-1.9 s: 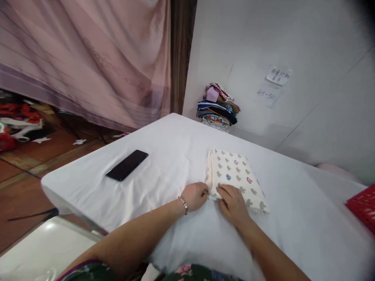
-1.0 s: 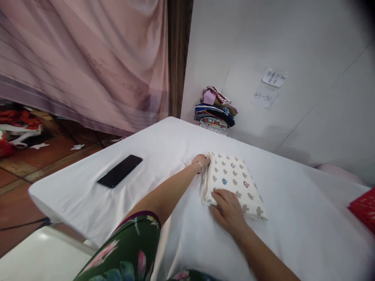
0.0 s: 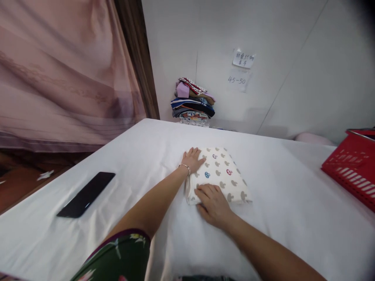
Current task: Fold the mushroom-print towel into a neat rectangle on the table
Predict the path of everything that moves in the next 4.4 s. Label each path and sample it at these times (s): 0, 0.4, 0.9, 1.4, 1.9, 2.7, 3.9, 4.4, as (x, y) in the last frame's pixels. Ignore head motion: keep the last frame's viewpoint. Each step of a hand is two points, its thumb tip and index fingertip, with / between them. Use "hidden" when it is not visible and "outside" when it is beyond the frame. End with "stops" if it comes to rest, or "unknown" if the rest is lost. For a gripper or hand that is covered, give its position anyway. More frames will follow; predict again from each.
cream mushroom-print towel: (215, 173) (217, 174) (212, 173) (215, 172) (209, 175) (210, 179) (207, 180) (207, 181)
left hand: (205, 159)/(201, 151) (211, 161)/(206, 152) (210, 179)/(206, 167) (196, 175)/(189, 169) (192, 173)/(186, 160) (176, 198)/(177, 198) (179, 201)/(176, 200) (180, 200)/(174, 200)
right hand: (201, 205)/(193, 193) (201, 207)/(195, 192) (230, 186)/(231, 174) (238, 172)/(239, 169) (228, 176)/(232, 170) (190, 200)/(186, 192) (197, 190)/(195, 185) (196, 191)/(194, 187)

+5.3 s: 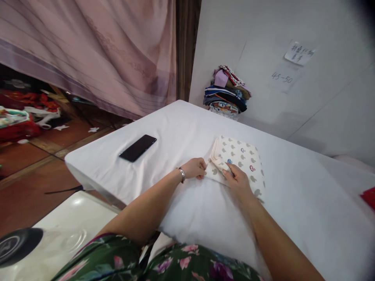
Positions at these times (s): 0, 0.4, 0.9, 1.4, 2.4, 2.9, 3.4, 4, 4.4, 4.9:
cream mushroom-print towel: (237, 164) (237, 164) (236, 164) (235, 162) (259, 175) (269, 181) (270, 179) stops
left hand: (206, 175)/(205, 170) (208, 172)/(207, 167) (204, 169)/(205, 165) (210, 168)/(207, 161) (219, 181)/(219, 180) (229, 163)/(230, 165) (238, 158)/(237, 159) (234, 157)/(233, 159) (235, 155)/(236, 152) (234, 155)/(237, 151)
right hand: (226, 170)/(222, 166) (224, 174)/(219, 167) (222, 178)/(216, 170) (227, 174)/(224, 167) unknown

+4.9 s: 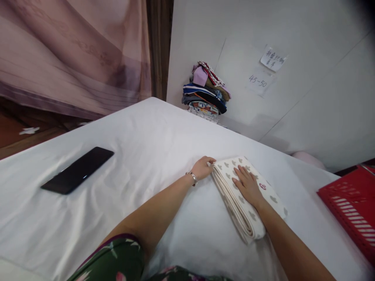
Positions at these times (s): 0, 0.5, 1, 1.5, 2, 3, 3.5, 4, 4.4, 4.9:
left hand: (213, 168)/(216, 163) (214, 166)/(216, 166) (220, 174)/(227, 174) (222, 176)/(225, 177) (225, 178)/(228, 179) (236, 198)/(241, 198) (245, 210)/(241, 210) (241, 212)/(238, 212) (235, 202)/(238, 203) (234, 196)/(234, 197)

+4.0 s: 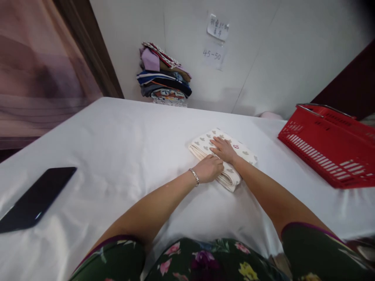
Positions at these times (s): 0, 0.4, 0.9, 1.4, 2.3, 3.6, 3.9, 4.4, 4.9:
cream mushroom-print towel: (223, 156) (223, 157) (224, 157) (223, 157) (223, 157) (220, 157) (220, 157) (223, 158) (232, 159)
left hand: (221, 171)/(219, 173) (215, 166)/(218, 166) (213, 162)/(214, 163) (208, 158)/(210, 158) (197, 151)/(200, 152) (216, 171)/(218, 172) (216, 174)/(217, 175) (192, 142)/(188, 141) (208, 160)/(200, 158)
right hand: (211, 149)/(210, 141) (211, 149)/(210, 142) (211, 149)/(209, 142) (211, 149)/(209, 142) (210, 149)/(209, 142) (231, 153)/(230, 148) (234, 150)/(236, 144) (235, 148)/(239, 148) (236, 144)/(239, 142)

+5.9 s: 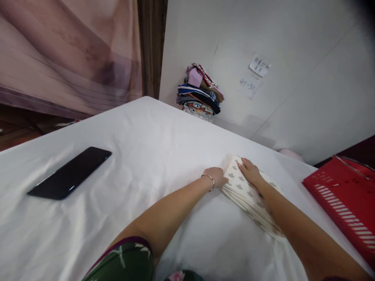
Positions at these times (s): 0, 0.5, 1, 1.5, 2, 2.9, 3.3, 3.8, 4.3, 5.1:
cream mushroom-print towel: (253, 194) (254, 191) (226, 178) (217, 172) stops
left hand: (228, 180)/(221, 181) (234, 182)/(224, 173) (209, 152)/(205, 144) (198, 169)/(196, 163) (206, 202)/(211, 197) (207, 204)/(207, 199) (195, 191)/(196, 189) (194, 190)/(196, 188) (193, 187)/(196, 185) (194, 176)/(193, 177)
right hand: (239, 165)/(240, 159) (282, 195)/(286, 194) (261, 224)/(260, 202) (245, 197)/(239, 185) (241, 192)/(238, 179) (241, 192)/(238, 178) (206, 182)/(208, 184) (201, 177)/(202, 181) (200, 177)/(201, 181) (203, 177)/(199, 173)

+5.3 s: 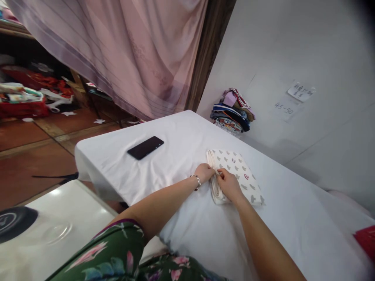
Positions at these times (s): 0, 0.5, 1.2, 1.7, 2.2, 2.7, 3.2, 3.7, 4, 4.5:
cream mushroom-print towel: (234, 176) (233, 175) (233, 175) (234, 174) (233, 174) (232, 174) (229, 175) (232, 176) (235, 178) (237, 187)
left hand: (213, 172)/(212, 174) (215, 172)/(213, 174) (214, 157)/(211, 161) (212, 157)/(211, 161) (212, 160)/(211, 160) (212, 159)/(209, 156) (213, 159)/(214, 161) (216, 160)/(215, 161) (217, 161)/(218, 161) (219, 164)/(219, 165)
right hand: (220, 176)/(216, 172) (216, 176)/(216, 171) (220, 175)/(217, 171) (217, 176)/(214, 171) (212, 182)/(212, 176) (214, 193)/(210, 185) (243, 183)/(245, 176) (248, 175)/(251, 175) (250, 181)/(251, 181) (262, 198)/(268, 196)

